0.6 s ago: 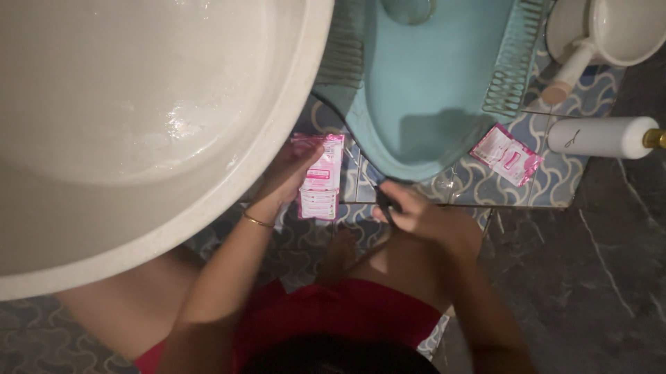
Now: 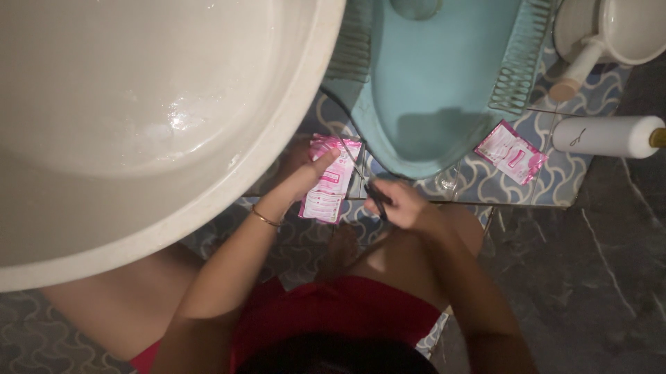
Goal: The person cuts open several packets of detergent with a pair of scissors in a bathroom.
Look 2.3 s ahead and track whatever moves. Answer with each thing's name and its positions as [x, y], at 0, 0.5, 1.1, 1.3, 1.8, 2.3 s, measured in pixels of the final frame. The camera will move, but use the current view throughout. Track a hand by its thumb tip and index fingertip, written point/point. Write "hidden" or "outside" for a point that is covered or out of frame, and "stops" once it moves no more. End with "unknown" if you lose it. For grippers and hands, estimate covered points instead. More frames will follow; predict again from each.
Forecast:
pink detergent packet: [329, 179] [332, 182] [337, 188] [337, 186] [339, 193] [317, 240]
black-handled scissors: [367, 184] [364, 185] [364, 180] [365, 179] [364, 167] [358, 163]
left hand: [338, 153]/[336, 149] [343, 156]/[342, 152] [345, 161]/[350, 157] [345, 159]/[350, 158] [349, 168]/[351, 160] [325, 235]/[320, 232]
right hand: [366, 206]/[374, 204] [361, 205]/[367, 204] [355, 197]/[359, 195] [355, 194]/[361, 192] [356, 184]/[361, 188] [361, 176]/[372, 165]

